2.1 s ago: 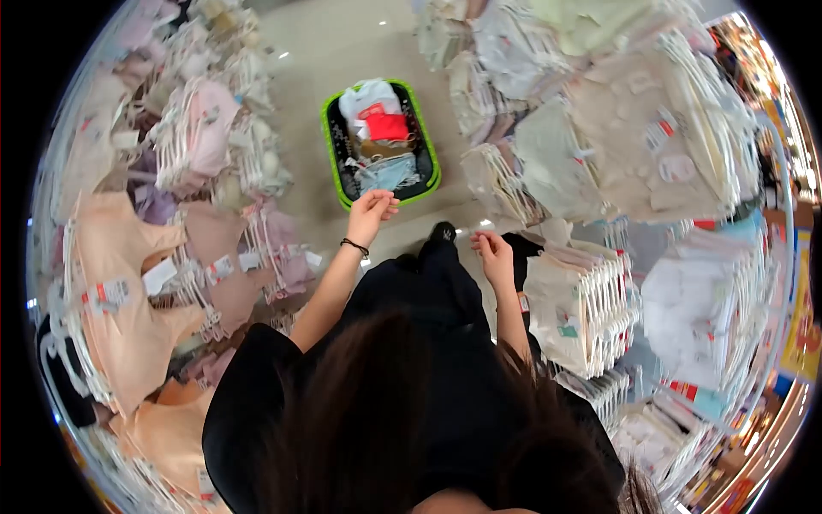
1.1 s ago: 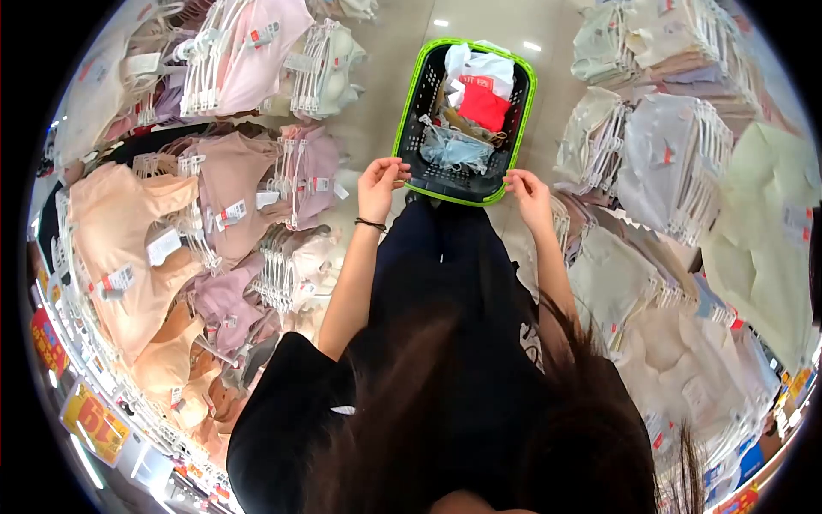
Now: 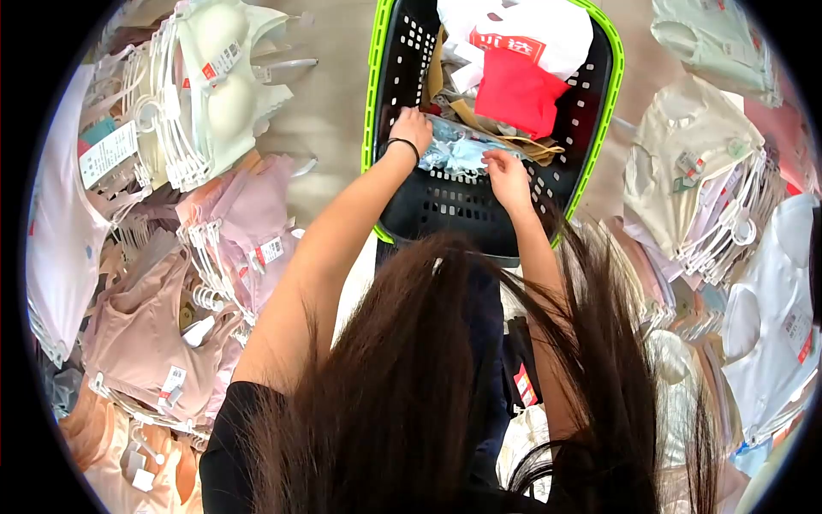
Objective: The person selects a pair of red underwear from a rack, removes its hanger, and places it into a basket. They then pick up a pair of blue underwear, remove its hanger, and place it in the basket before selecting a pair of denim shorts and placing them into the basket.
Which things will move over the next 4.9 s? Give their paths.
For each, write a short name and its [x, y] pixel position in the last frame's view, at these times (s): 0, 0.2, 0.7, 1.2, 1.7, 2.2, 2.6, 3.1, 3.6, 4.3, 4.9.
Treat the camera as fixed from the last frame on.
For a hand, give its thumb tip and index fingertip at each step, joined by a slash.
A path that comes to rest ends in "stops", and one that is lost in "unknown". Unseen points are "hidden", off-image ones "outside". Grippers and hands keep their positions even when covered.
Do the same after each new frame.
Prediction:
light blue printed underwear on a white hanger: [456, 153] [464, 153] [452, 156] [459, 192] [457, 176] [462, 181] [486, 177] [539, 221] outside outside outside
left hand: [421, 131]/[420, 121] [432, 171]/[430, 171] [445, 204]/[445, 200] [438, 191]/[431, 160] [457, 192]/[456, 174] [453, 199]/[446, 180] [436, 207]/[428, 195] [370, 141]/[412, 148] unknown
right hand: [491, 160]/[485, 155] [478, 171]/[476, 164] [481, 169]/[474, 155] [471, 206]/[461, 210] [494, 180]/[490, 176] [481, 182]/[485, 185] [503, 209]/[506, 208] [633, 370]/[592, 364] unknown

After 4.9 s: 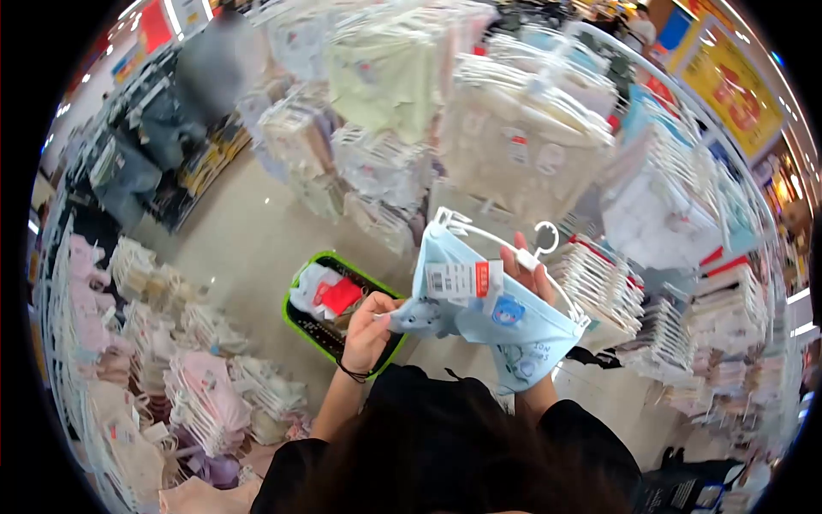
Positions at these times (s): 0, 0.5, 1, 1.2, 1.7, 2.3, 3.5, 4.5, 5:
light blue printed underwear on a white hanger: [495, 312] [633, 436] [674, 441] [689, 423] [719, 388] [739, 372] [752, 250] [695, 165] [660, 118]
left hand: [386, 320]/[393, 306] [606, 407]/[606, 398] [692, 401]/[684, 410] [709, 387]/[700, 395] [723, 370]/[718, 369] [740, 353]/[740, 351] [747, 235]/[744, 235] [692, 161]/[688, 163] [664, 118]/[657, 115]
right hand: [547, 268]/[517, 239] [663, 415]/[643, 388] [685, 442]/[681, 424] [696, 426]/[693, 410] [723, 390]/[718, 373] [749, 369]/[745, 361] [758, 257]/[752, 249] [699, 162]/[692, 159] [660, 117]/[653, 115]

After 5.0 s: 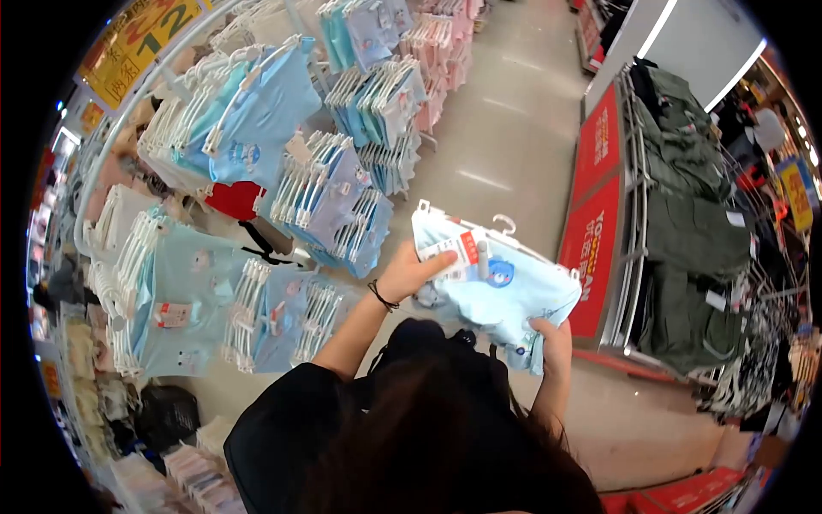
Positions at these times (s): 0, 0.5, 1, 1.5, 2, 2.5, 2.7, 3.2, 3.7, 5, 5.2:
light blue printed underwear on a white hanger: [493, 283] [507, 155] [509, 71] [490, 42] [475, 67] [472, 90] [468, 92] [465, 91] [465, 87] [493, 75] [499, 79]
left hand: [453, 255]/[456, 227] [459, 140]/[455, 134] [449, 43]/[463, 48] [435, 22]/[451, 28] [450, 67]/[440, 71] [453, 83]/[444, 88] [443, 98]/[436, 103] [424, 109]/[422, 110] [416, 110]/[412, 110] [450, 75]/[450, 79] [452, 73]/[452, 78]
right hand: [533, 319]/[536, 297] [555, 163]/[549, 151] [558, 76]/[544, 66] [534, 46]/[516, 40] [493, 45]/[479, 57] [462, 63]/[450, 73] [462, 57]/[448, 67] [469, 47]/[454, 60] [473, 45]/[460, 61] [500, 50]/[488, 59] [500, 50]/[490, 61]

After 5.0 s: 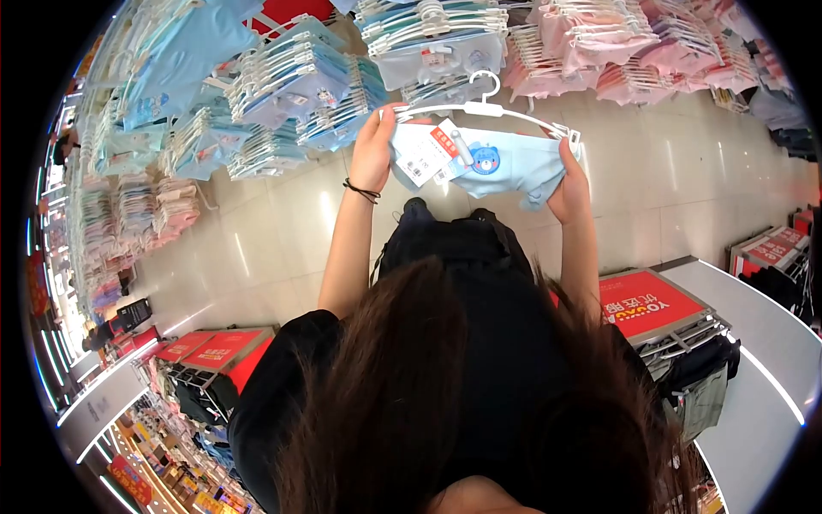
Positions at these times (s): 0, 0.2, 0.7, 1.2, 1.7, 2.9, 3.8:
light blue printed underwear on a white hanger: [478, 161] [481, 171] [498, 165] [504, 171] [523, 180] [481, 102] [507, 95]
left hand: [389, 109]/[409, 107] [396, 108]/[412, 108] [408, 127]/[447, 127] [415, 146]/[456, 150] [449, 178]/[474, 195] [391, 96]/[404, 101] [446, 76]/[457, 78]
right hand: [567, 140]/[540, 128] [571, 140]/[548, 132] [596, 151]/[561, 135] [611, 171]/[582, 147] [634, 192]/[611, 162] [563, 79]/[538, 68] [550, 32]/[536, 44]

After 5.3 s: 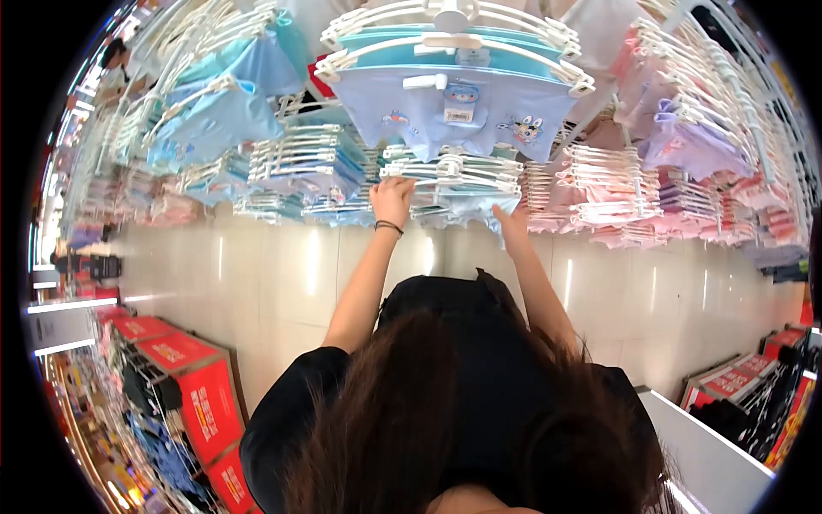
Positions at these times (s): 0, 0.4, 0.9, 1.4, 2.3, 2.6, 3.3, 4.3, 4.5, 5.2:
left hand: [409, 188]/[413, 183] [400, 198]/[391, 181] [446, 264]/[445, 265] [621, 313]/[617, 312] [729, 283]/[725, 283] [745, 296]/[742, 297] [774, 233]/[772, 233] [758, 131]/[756, 131] [745, 123]/[743, 123] [738, 76]/[737, 77]
right hand: [495, 205]/[495, 199] [502, 270]/[499, 271] [510, 294]/[503, 291] [639, 357]/[634, 352] [721, 345]/[716, 340] [733, 344]/[729, 340] [771, 272]/[767, 269] [770, 162]/[768, 161] [764, 141]/[761, 140] [762, 109]/[760, 107]

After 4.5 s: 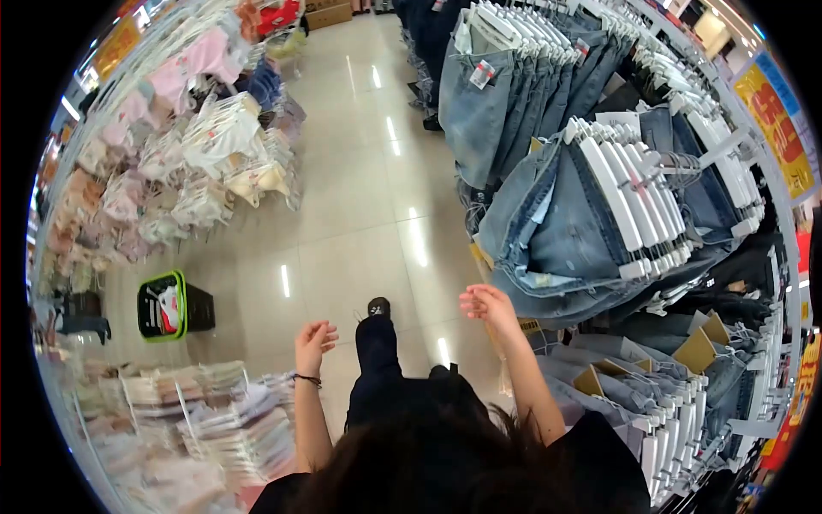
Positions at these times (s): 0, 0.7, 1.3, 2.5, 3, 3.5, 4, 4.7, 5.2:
blue denim shorts on a clip hanger: [471, 113] [471, 113] [475, 80] [459, 87] [426, 109] [388, 206] [389, 235] [329, 275] [288, 324]
left hand: [322, 327]/[326, 324] [392, 105]/[397, 108] [440, 19]/[441, 17] [461, 10]/[468, 7] [462, 6]/[470, 15] [472, 127]/[470, 145] [448, 221]/[448, 233] [305, 315]/[309, 322] [239, 385]/[246, 389]
right hand: [478, 290]/[468, 290] [498, 143]/[495, 141] [512, 45]/[520, 48] [498, 70]/[514, 84] [377, 81]/[402, 90] [331, 212]/[329, 224] [343, 202]/[340, 205] [297, 233]/[302, 236] [254, 293]/[263, 299]

